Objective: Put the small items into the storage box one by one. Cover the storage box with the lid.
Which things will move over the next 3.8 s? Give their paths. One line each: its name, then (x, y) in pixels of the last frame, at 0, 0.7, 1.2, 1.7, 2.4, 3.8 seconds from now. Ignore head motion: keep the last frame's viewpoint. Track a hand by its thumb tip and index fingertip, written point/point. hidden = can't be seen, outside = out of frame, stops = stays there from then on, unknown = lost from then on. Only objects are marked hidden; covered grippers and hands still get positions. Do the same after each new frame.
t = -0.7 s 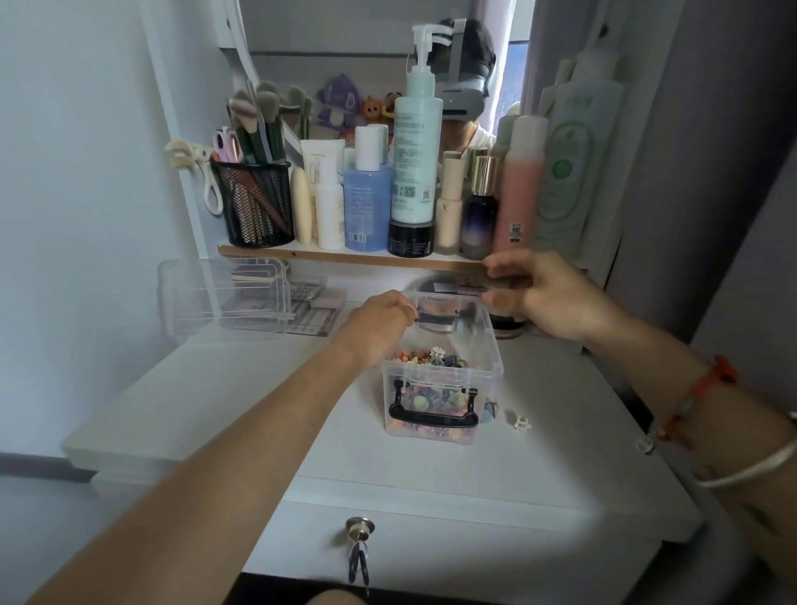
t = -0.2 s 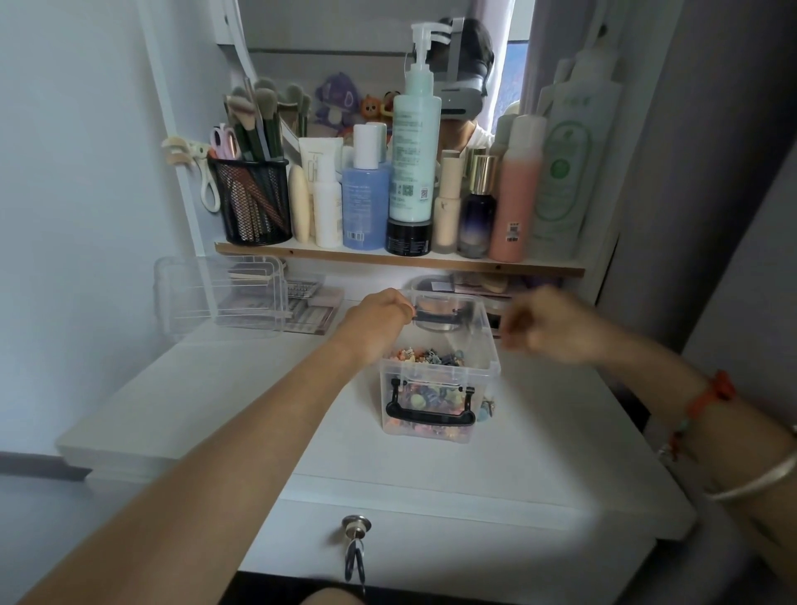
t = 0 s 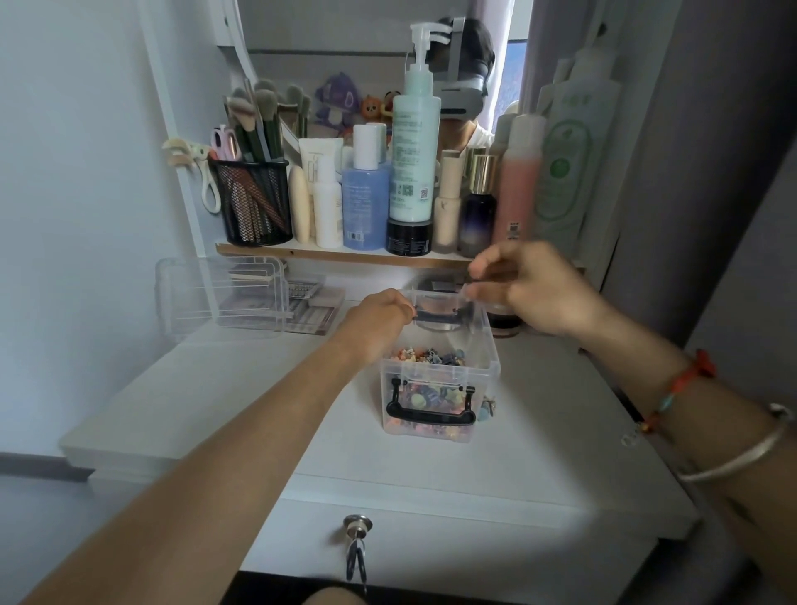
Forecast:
clear storage box with black latches: (436, 372) (436, 372) (436, 371) (433, 376) (302, 375) (247, 384)
clear plastic lid: (222, 296) (222, 296) (222, 296) (222, 296) (222, 296) (290, 312)
small beige hair clip: (488, 405) (491, 282) hidden hidden hidden hidden
left hand: (405, 313)/(420, 316) (407, 312)/(421, 314) (405, 310)/(422, 309) (413, 310)/(393, 285) (289, 316)/(272, 295) (198, 297)/(164, 322)
right hand: (459, 285)/(460, 269) (484, 292)/(482, 279) (475, 417)/(471, 409) (487, 370)/(481, 367) (359, 300)/(372, 310) (321, 279)/(333, 297)

